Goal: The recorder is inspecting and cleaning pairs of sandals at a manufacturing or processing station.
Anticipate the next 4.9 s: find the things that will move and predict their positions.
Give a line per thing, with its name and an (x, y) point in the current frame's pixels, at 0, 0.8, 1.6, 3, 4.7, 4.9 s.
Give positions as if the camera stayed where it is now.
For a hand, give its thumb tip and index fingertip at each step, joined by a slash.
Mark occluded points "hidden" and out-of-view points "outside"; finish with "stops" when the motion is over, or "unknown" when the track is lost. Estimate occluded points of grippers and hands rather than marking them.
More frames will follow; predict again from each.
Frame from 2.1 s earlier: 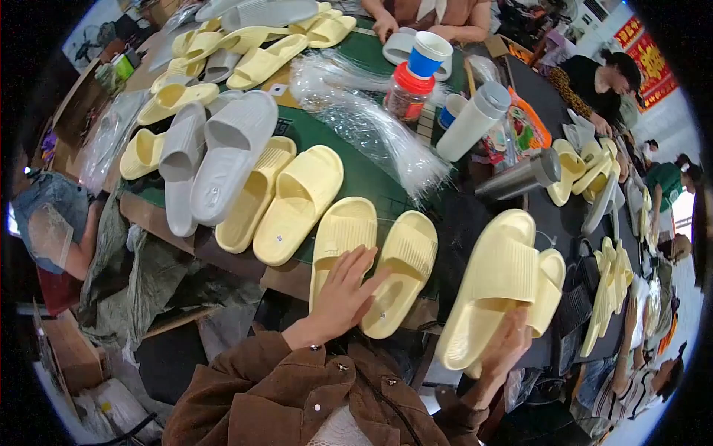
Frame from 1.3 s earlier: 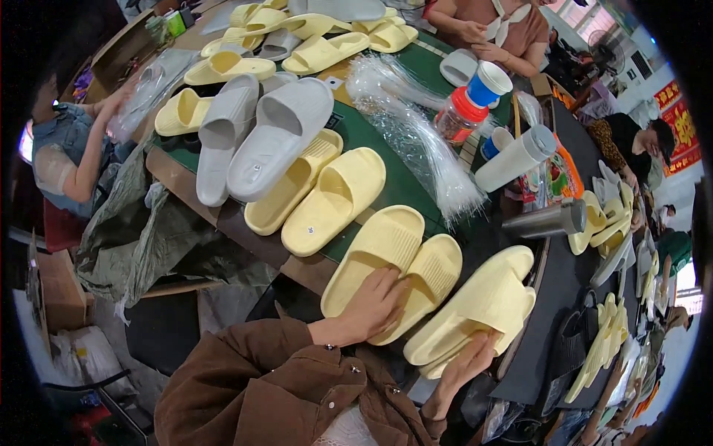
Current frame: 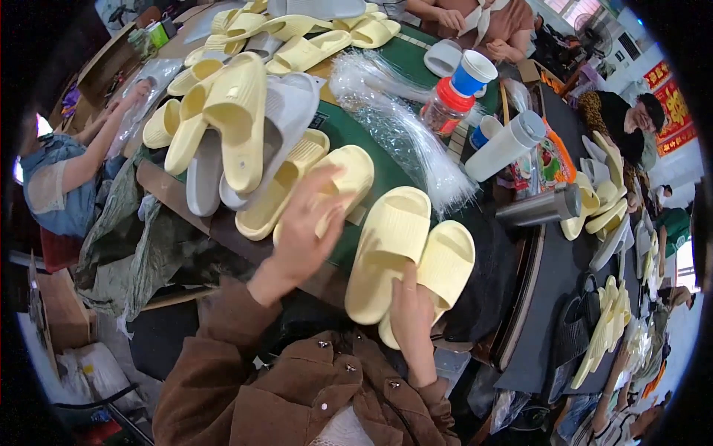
pale yellow slide sandal: (389, 252) (376, 240) stops
pale yellow slide sandal: (437, 277) (420, 283) stops
left hand: (339, 211)/(350, 194) (390, 283)/(408, 254) (388, 274)/(412, 255) (385, 270)/(407, 257) (380, 267)/(403, 254) (380, 266)/(403, 254)
right hand: (396, 281)/(411, 261) (451, 306)/(450, 289) (442, 297)/(443, 283) (434, 296)/(440, 274) (427, 293)/(437, 274) (428, 292)/(438, 273)

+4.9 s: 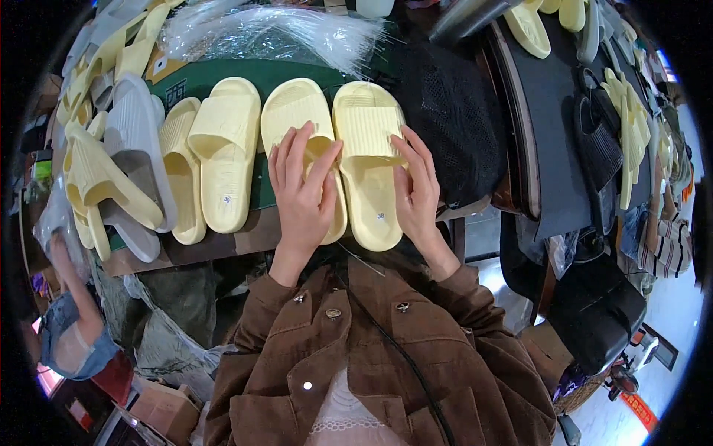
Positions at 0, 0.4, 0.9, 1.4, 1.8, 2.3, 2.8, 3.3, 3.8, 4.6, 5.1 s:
left hand: (325, 173)/(338, 145) (329, 173)/(340, 145) (330, 175)/(337, 145) (330, 175)/(337, 146) (329, 175)/(336, 145) (329, 174)/(337, 145) (328, 174)/(335, 146) (327, 174)/(336, 146) (328, 175)/(337, 145) (324, 173)/(331, 162) (324, 173)/(327, 169)

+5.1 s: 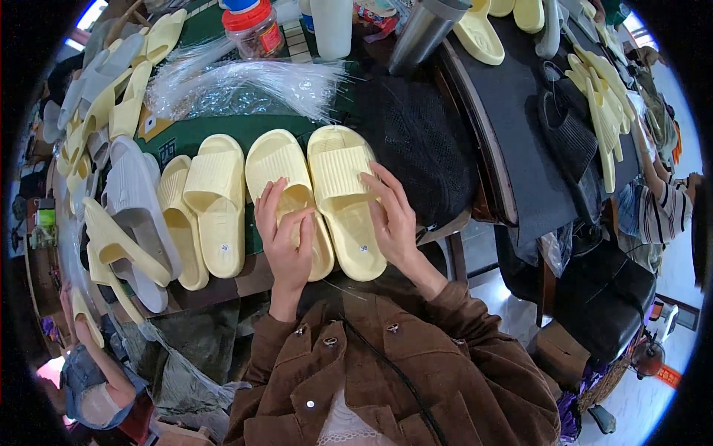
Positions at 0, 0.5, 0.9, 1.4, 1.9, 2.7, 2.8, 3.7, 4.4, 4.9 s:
thin clear plastic tie: (348, 290) hidden hidden hidden hidden hidden hidden hidden (321, 314) hidden
left hand: (307, 215)/(309, 211) (304, 218)/(306, 215) (304, 218)/(305, 213) (303, 218)/(303, 214) (303, 217)/(303, 213) (300, 216)/(298, 215) (300, 216)/(298, 215) (294, 211)/(292, 213) (296, 218)/(296, 213) (270, 234)/(273, 228)
right hand: (375, 203)/(365, 177) (370, 206)/(360, 181) (368, 203)/(360, 179) (367, 202)/(360, 176) (365, 201)/(359, 176) (360, 202)/(356, 176) (360, 202)/(357, 176) (357, 205)/(353, 177) (365, 202)/(363, 178) (380, 224)/(383, 211)

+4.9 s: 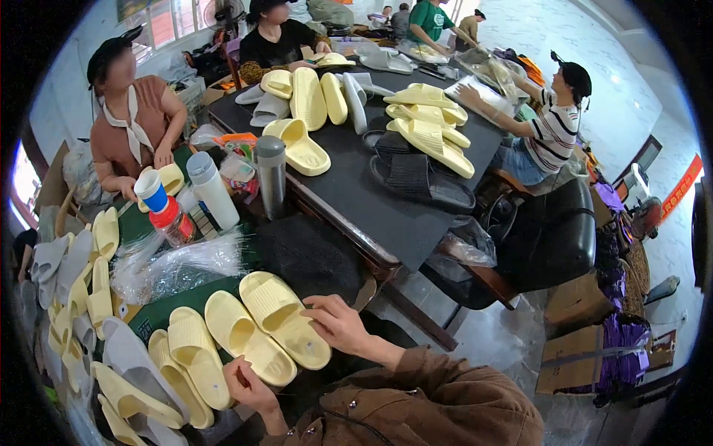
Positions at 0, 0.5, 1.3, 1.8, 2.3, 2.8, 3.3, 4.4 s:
thin clear plastic tie: hidden hidden (321, 316) (313, 276) (312, 281) (304, 301) hidden (359, 445)
left hand: (243, 365)/(242, 360) (279, 372)/(280, 366) (273, 398)/(276, 394) (283, 426)/(283, 423) outside/(277, 442) outside/(287, 439) outside/(328, 438) (383, 440)/(339, 433)
right hand: (312, 324)/(306, 313) (312, 365)/(307, 359) (339, 298)/(328, 300) (349, 280)/(339, 281) (347, 282)/(335, 284) (336, 298)/(325, 301) (310, 398)/(305, 400) (354, 436)/(349, 434)

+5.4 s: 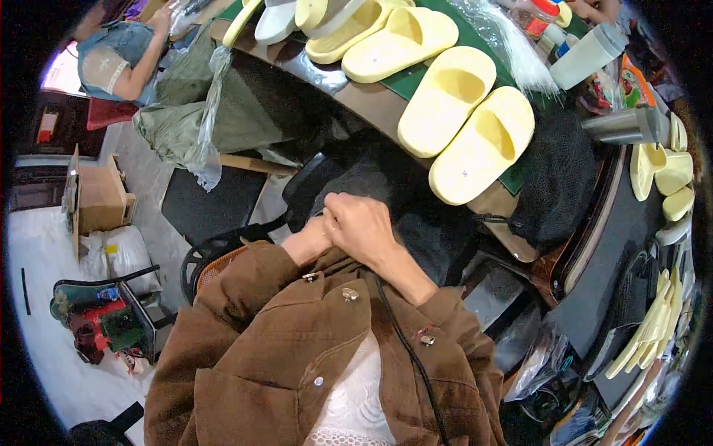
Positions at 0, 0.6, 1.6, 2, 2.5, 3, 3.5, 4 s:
thin clear plastic tie: hidden hidden (317, 217) (321, 187) (328, 146) (363, 155) (404, 166) hidden
left hand: (350, 235)/(356, 230) (343, 238)/(348, 227) (317, 251)/(315, 204) (333, 236)/(338, 184) (331, 203)/(333, 195) (398, 183)/(421, 167) (399, 161)/(415, 153) (411, 138)/(427, 132)
right hand: (329, 212)/(337, 211) (326, 215)/(334, 212) (327, 209)/(334, 209) (326, 218)/(330, 211) (377, 181)/(373, 191) (378, 196)/(380, 196) (407, 173)/(409, 166) (534, 164)/(515, 160)

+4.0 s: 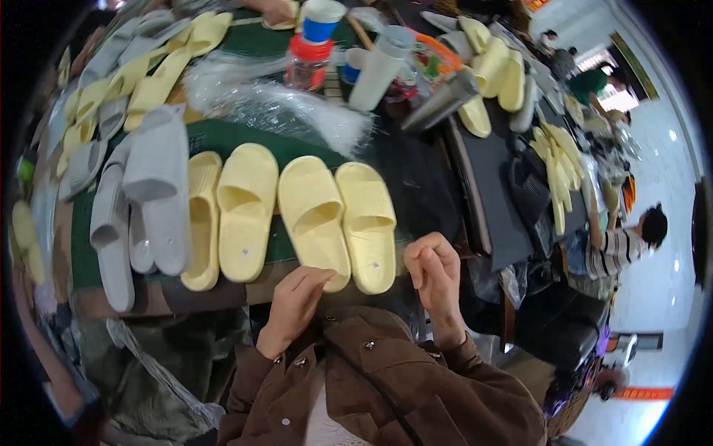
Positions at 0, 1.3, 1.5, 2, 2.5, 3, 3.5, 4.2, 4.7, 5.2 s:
pale yellow slide sandal: (314, 221) (303, 208) (303, 208) (302, 209) (308, 217) (268, 215) (235, 224) (117, 216) stops
pale yellow slide sandal: (367, 226) (357, 226) (358, 226) (357, 226) (364, 221) (325, 227) (288, 241) (168, 218) (169, 227) (170, 227)
black slide sandal: (530, 201) (508, 182) (510, 181) (477, 237) (494, 220) (500, 207) (499, 206) (492, 225) (347, 234) (289, 241)
black slide sandal: hidden (532, 159) (532, 157) (511, 197) (504, 183) (504, 176) (504, 174) (497, 178) (389, 183) (351, 214)
yellow slide sandal with size sticker: (246, 211) (246, 211) (246, 211) (246, 211) (246, 211) (246, 211) (188, 212) (199, 200) stops
left hand: (323, 284)/(330, 273) (336, 249)/(336, 225) (340, 249)/(335, 225) (344, 249)/(340, 221) (358, 241)/(349, 222) (313, 237)/(303, 227) (271, 255)/(264, 249) (149, 234)/(144, 230) (179, 288)/(172, 258) (286, 261)/(271, 230)
right hand: (423, 249)/(410, 256) (526, 188)/(533, 176) (529, 184)/(534, 176) (511, 232)/(511, 224) (513, 219)/(524, 210) (517, 217)/(528, 208) (517, 215)/(528, 206) (513, 229)/(519, 215) (395, 226)/(402, 213) (382, 219)/(383, 197)

